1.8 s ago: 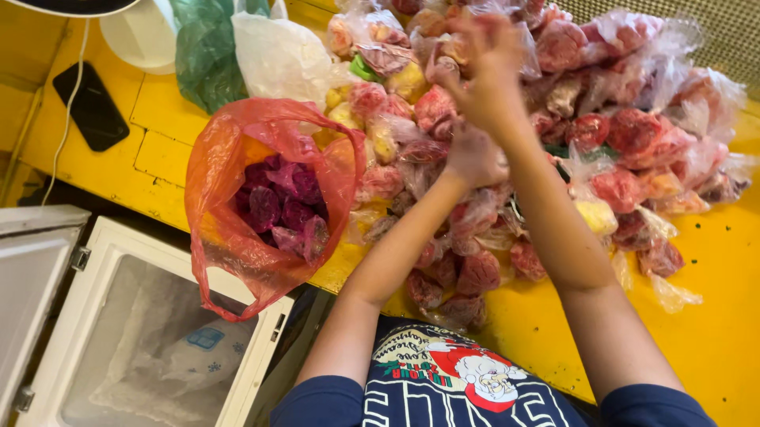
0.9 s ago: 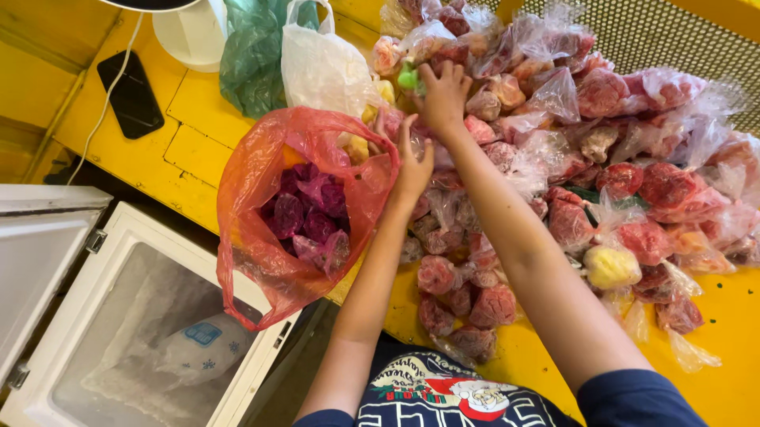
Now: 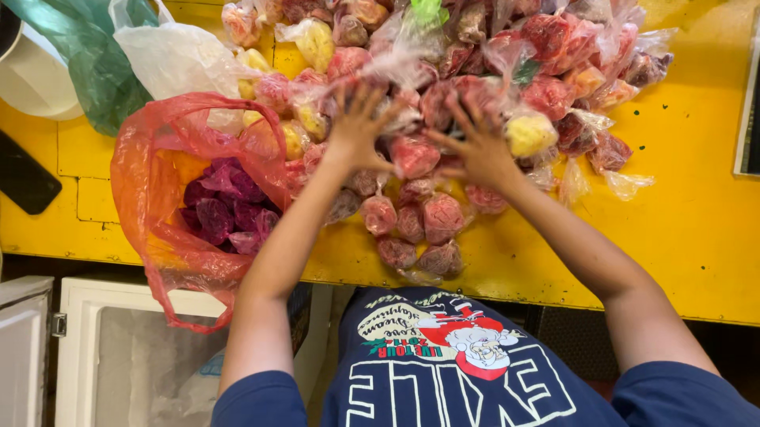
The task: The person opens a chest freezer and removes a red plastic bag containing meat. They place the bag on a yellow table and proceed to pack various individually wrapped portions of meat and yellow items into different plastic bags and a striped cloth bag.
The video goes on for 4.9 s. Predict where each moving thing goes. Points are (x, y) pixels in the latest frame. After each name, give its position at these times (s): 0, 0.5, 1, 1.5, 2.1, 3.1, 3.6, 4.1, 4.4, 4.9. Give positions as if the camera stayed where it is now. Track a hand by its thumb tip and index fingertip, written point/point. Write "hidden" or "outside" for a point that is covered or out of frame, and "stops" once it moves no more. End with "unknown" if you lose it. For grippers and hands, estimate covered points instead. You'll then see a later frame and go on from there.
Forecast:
red plastic bag with purple portions: (204, 202) (204, 202) (204, 202) (204, 202) (204, 202) (234, 225) (176, 347) outside outside outside
round wrapped yellow portion: (530, 134) (530, 134) (507, 126) (491, 137) (475, 148) stops
left hand: (397, 181)/(404, 104) (350, 77)/(298, 19) (497, 229)/(509, 183) (521, 84)/(511, 23) (529, 43)/outside (214, 341)/(222, 330) outside outside outside outside
right hand: (431, 177)/(422, 130) (499, 31)/outside (511, 155)/(530, 141) (525, 104)/(514, 91) (541, 71)/(558, 19) (240, 205)/(239, 199) (139, 302)/(157, 306) outside outside (45, 329)/(59, 305)

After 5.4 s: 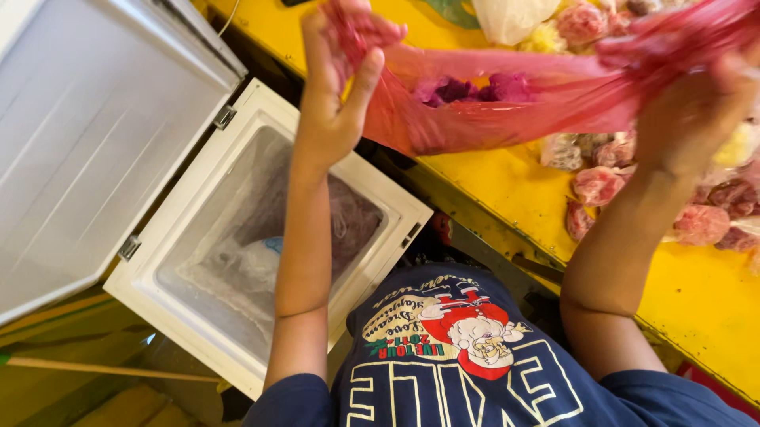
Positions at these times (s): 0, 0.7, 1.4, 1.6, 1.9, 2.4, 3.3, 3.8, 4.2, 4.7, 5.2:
red plastic bag with purple portions: (499, 101) (380, 183) (326, 289) (326, 302) (326, 299) (309, 296) (314, 267) (264, 279) (255, 285) (241, 296) (264, 229)
white bag with blue label: (267, 274) (267, 274) (267, 274) (267, 274) (267, 274) (254, 278) (270, 319) (283, 316) (270, 318) (268, 323) (274, 314)
left hand: (382, 54)/(362, 14) (366, 252)/(291, 184) (330, 301)/(334, 296) (321, 315)/(325, 316) (331, 315)/(331, 316) (276, 301)/(266, 304) (295, 319)/(300, 325) (309, 327)/(317, 326) (293, 331)/(301, 328) (287, 330)/(298, 334) (292, 323)/(299, 330)
right hand: (716, 64)/(726, 11) (341, 130)/(346, 129) (299, 283)/(295, 281) (308, 291)/(309, 288) (310, 300)/(321, 296) (303, 328)/(305, 329) (287, 228)/(299, 235) (227, 274)/(249, 275) (225, 289)/(234, 287) (229, 298)/(232, 295) (284, 316)/(299, 299)

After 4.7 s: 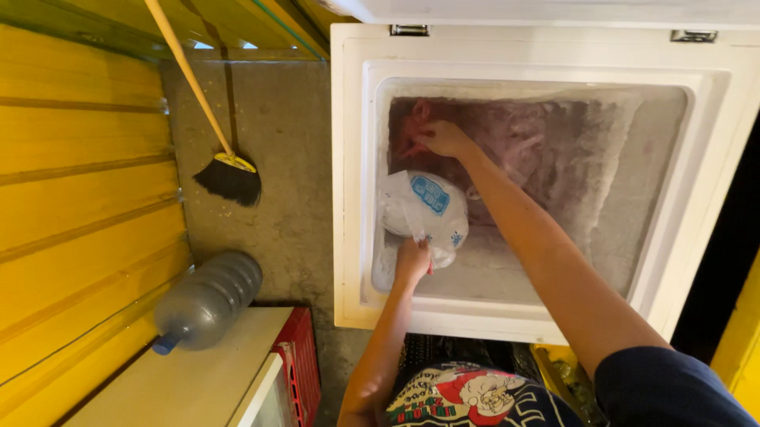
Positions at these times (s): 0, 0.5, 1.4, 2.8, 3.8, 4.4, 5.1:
red plastic bag with purple portions: (414, 130) (522, 120) stops
white bag with blue label: (424, 213) (432, 207) (507, 206) stops
left hand: (427, 238)/(429, 253) (436, 239)/(430, 246) (718, 367)/outside outside outside outside outside
right hand: (417, 134)/(419, 129) (434, 220)/(447, 208) (711, 370)/outside outside outside outside outside

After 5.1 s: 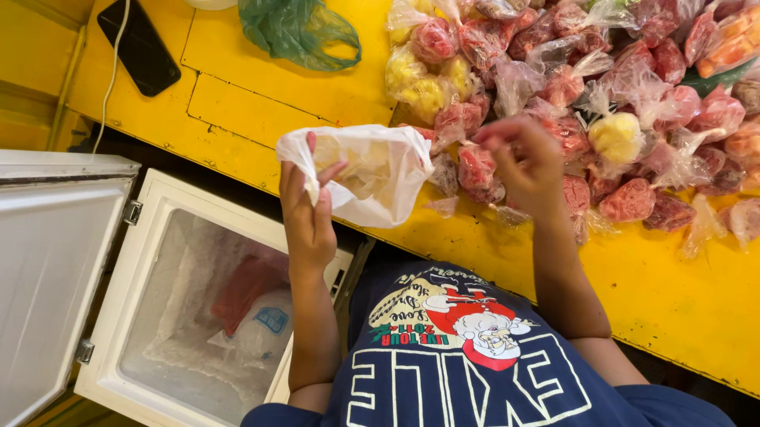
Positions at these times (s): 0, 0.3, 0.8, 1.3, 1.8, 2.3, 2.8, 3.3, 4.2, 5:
white plastic carrier bag: (359, 173) (350, 166) (350, 165) (353, 166) (352, 163) (364, 171) (350, 176) (341, 158) (341, 122) (326, 144)
wrapped yellow portion: (425, 97) (425, 97) (425, 97) (425, 97) (425, 97) (419, 97) (398, 105) (340, 137) hidden hidden
wrapped yellow portion: (457, 76) (457, 76) (457, 76) (457, 76) (457, 76) (457, 76) (457, 76) (457, 76) (463, 38) (331, 148)
wrapped red meat portion: (477, 168) (474, 162) (567, 149) (490, 151) (483, 159) (476, 167) stops
left hand: (323, 189)/(342, 162) (311, 180)/(331, 158) (310, 185)/(316, 155) (313, 185)/(314, 151) (316, 183)/(310, 146) (334, 168)/(318, 154) (309, 160)/(290, 146) (289, 168)/(232, 143) (461, 63)/(455, 44) (340, 161)/(310, 137)
right hand: (487, 140)/(483, 133) (463, 176)/(475, 141) (566, 163)/(548, 126) (498, 161)/(498, 141) (418, 116)/(421, 91) (416, 114)/(430, 88) (405, 105)/(379, 90) (358, 151)/(346, 132) (493, 39)/(503, 31) (340, 174)/(318, 120)

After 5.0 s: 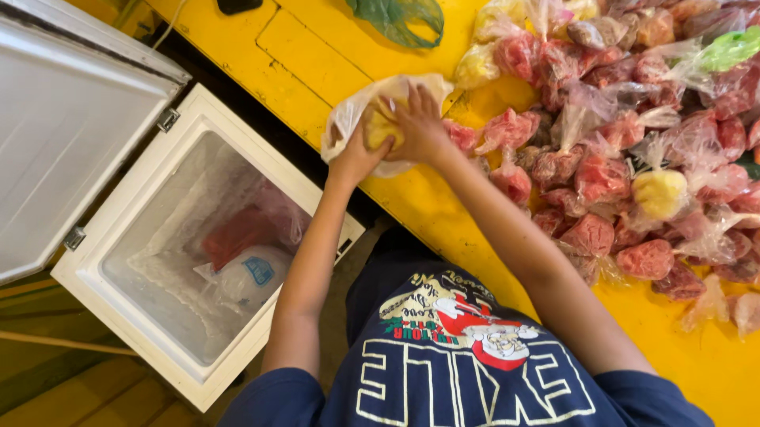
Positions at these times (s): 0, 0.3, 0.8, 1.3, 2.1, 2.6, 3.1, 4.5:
white plastic carrier bag: (382, 122) (387, 133) (399, 131) (399, 131) (413, 138) (397, 129) (407, 122) (396, 107)
wrapped yellow portion: (476, 66) (476, 66) (492, 69) (488, 65) (404, 141) (397, 142) hidden hidden
wrapped yellow portion: (496, 20) (496, 20) (496, 20) (496, 20) (496, 20) (496, 20) (522, 4) (416, 99)
left hand: (389, 143)/(366, 111) (369, 163)/(363, 111) (509, 71)/(497, 52) (511, 111)/(503, 75) (367, 153)/(367, 130) (407, 151)/(388, 109) outside (391, 151)/(370, 135)
right hand: (384, 156)/(381, 97) (400, 181)/(395, 106) (510, 89)/(514, 70) (507, 93)/(513, 64) (419, 178)/(420, 130) (395, 181)/(389, 121) (517, 9)/outside (424, 158)/(412, 93)

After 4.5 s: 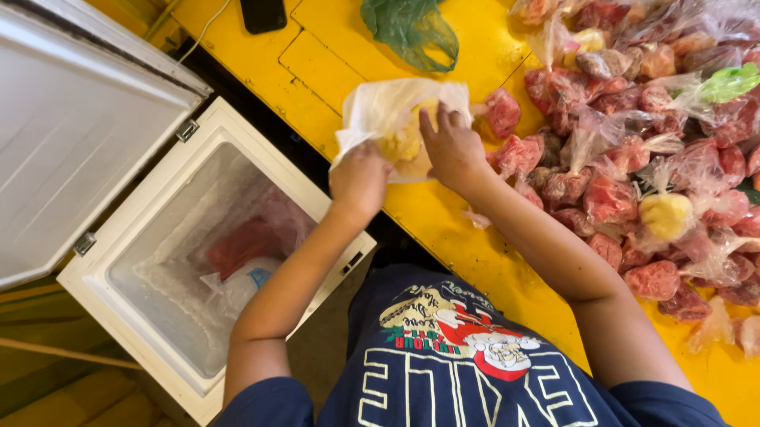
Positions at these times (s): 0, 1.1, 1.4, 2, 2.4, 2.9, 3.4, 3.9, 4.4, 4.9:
white plastic carrier bag: (401, 128) (385, 115) (385, 115) (380, 120) (378, 118) (378, 118) (378, 118) (396, 115) (401, 127) (431, 132)
round wrapped yellow portion: (665, 216) (665, 216) (665, 216) (665, 216) (665, 216) (680, 249) (481, 96) (394, 121) (392, 137) hidden
wrapped yellow portion: (587, 43) (599, 42) (645, 13) (385, 111) (444, 101) hidden hidden hidden hidden hidden
left hand: (394, 171)/(375, 154) (563, 71)/(563, 55) (606, 53)/(604, 7) (385, 143)/(354, 123) (539, 181)/(538, 138) (722, 277)/(759, 247) (476, 107)/(486, 83) (396, 150)/(375, 137) (343, 116)/(358, 112) (381, 153)/(372, 116)
right hand: (427, 179)/(418, 115) (589, 50)/(626, 32) (631, 20)/outside (393, 125)/(411, 87) (526, 179)/(532, 139) (719, 276)/(753, 271) (487, 128)/(510, 92) (388, 132)/(410, 106) (393, 172)/(393, 140) (435, 173)/(435, 95)

